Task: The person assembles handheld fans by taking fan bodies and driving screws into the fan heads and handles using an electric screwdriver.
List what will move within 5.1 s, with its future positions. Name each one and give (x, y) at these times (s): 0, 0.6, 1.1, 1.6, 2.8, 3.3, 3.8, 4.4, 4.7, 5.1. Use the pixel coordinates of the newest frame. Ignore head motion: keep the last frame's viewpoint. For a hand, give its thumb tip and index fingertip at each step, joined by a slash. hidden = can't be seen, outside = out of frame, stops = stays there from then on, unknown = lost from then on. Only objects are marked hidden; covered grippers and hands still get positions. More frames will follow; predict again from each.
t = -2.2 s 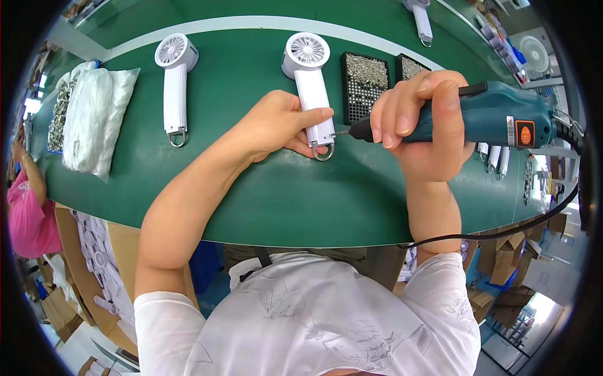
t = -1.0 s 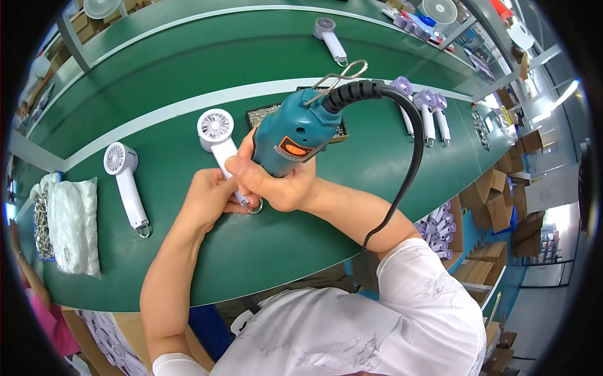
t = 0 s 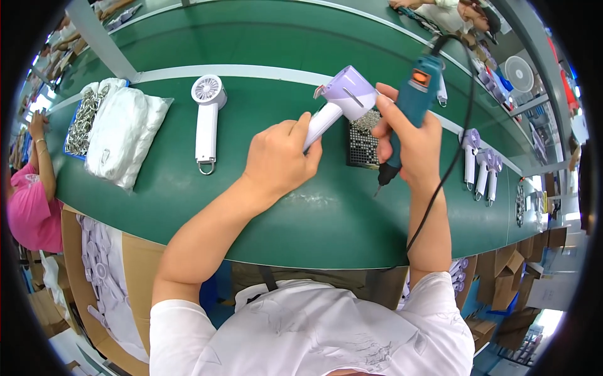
teal electric screwdriver: (413, 108) (348, 125) (340, 128) (343, 131) (440, 119) (435, 118) (427, 120) (442, 140) (435, 141) (424, 138)
white and lilac handheld fan: (325, 118) (303, 164) (311, 178) (309, 181) (323, 186) (322, 186) (323, 186) (337, 204) stops
left hand: (316, 139)/(311, 118) (286, 193)/(286, 167) (292, 159)/(292, 119) (303, 168)/(326, 131) (318, 170)/(328, 134) (318, 172)/(327, 134) (318, 171)/(327, 133) (330, 187)/(341, 153) stops
right hand: (381, 100)/(377, 93) (332, 136)/(337, 142) (328, 144)/(331, 141) (328, 151)/(332, 145) (412, 103)/(405, 102) (404, 104)/(400, 105) (393, 108)/(393, 115) (431, 112)/(416, 113) (409, 114)/(397, 117) (383, 120)/(371, 127)

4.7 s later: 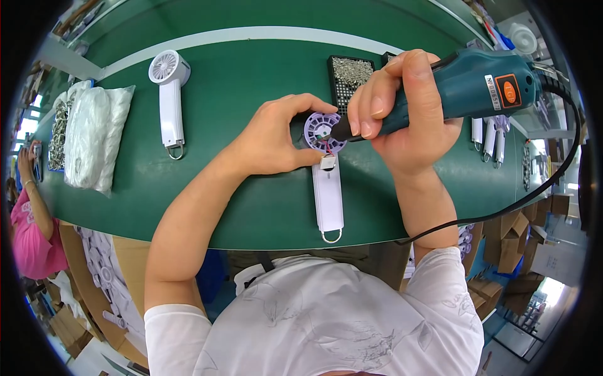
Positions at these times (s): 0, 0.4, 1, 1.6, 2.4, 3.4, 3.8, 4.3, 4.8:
teal electric screwdriver: (448, 94) (432, 90) (365, 81) (488, 85) (472, 73) (487, 83) (493, 108) (447, 91) (393, 57)
left hand: (319, 155)/(329, 113) (320, 155)/(328, 115) (317, 151)/(326, 98) (313, 155)/(324, 114) stops
right hand: (408, 57)/(391, 62) (371, 67)/(355, 77) (292, 98)/(302, 105) (469, 57)/(465, 58) (451, 50)/(445, 56) (466, 57)/(461, 59) (480, 77)/(459, 73) (397, 62)/(388, 64) (327, 57)/(335, 63)

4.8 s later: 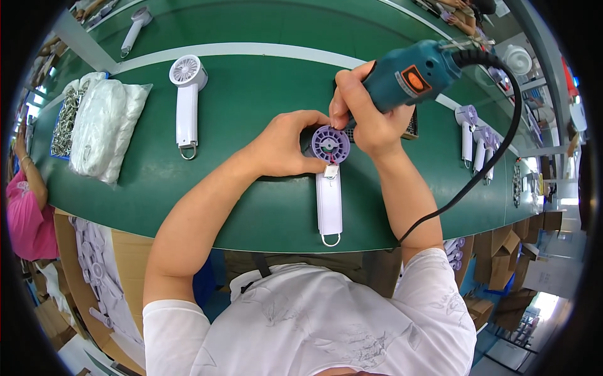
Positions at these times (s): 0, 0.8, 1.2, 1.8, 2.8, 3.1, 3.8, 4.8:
teal electric screwdriver: (396, 83) (436, 88) (430, 87) (419, 86) (447, 109) (442, 103) (411, 112) (359, 199)
white and lilac handheld fan: (329, 181) (328, 180) (329, 180) (328, 180) (330, 180) (331, 179) (334, 177) (355, 174)
right hand: (341, 79)/(347, 85) (406, 69)/(403, 69) (399, 69)/(396, 72) (387, 71)/(386, 74) (421, 86)/(406, 89) (401, 88)/(393, 96) (371, 107)/(377, 108) (361, 210)/(377, 184)

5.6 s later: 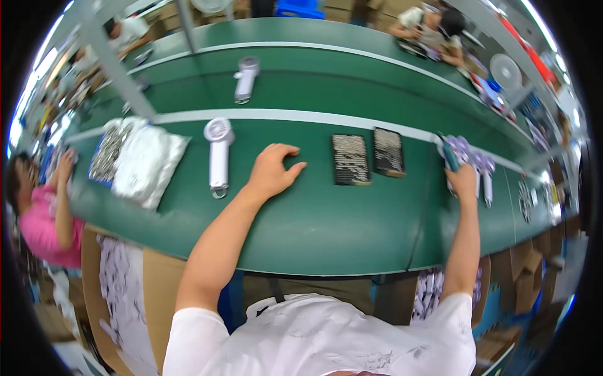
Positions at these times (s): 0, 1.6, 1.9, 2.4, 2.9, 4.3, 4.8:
teal electric screwdriver: (451, 160) (444, 125) (412, 126) (396, 128) (395, 129) (370, 150) (365, 153)
white and lilac handheld fan: (246, 79) (301, 131) (315, 148) (312, 147) (311, 147) (293, 152) (286, 151)
left hand: (301, 165)/(295, 152) (305, 146)/(299, 154) (316, 168)/(307, 175) (314, 175)/(309, 181) (315, 175)/(309, 181) (321, 175)/(314, 185) (324, 176)/(320, 184)
right hand: (446, 170)/(456, 172) (422, 107)/(411, 103) (385, 117)/(383, 123) (373, 119)/(370, 124) (373, 121)/(368, 126) (349, 140)/(345, 143) (333, 149)/(335, 153)

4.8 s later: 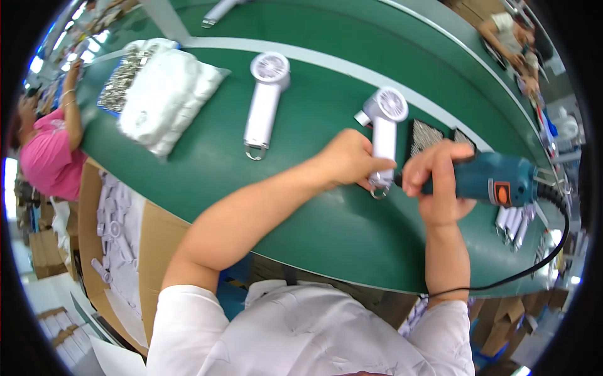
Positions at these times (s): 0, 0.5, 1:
teal electric screwdriver: (474, 180) (466, 174) (496, 171)
white and lilac handheld fan: (384, 137) (388, 136) (374, 130)
left hand: (391, 164)/(381, 170) (392, 164)/(382, 169) (359, 162)/(345, 149)
right hand: (438, 154)/(436, 159) (430, 154)/(429, 161) (473, 156)/(460, 150)

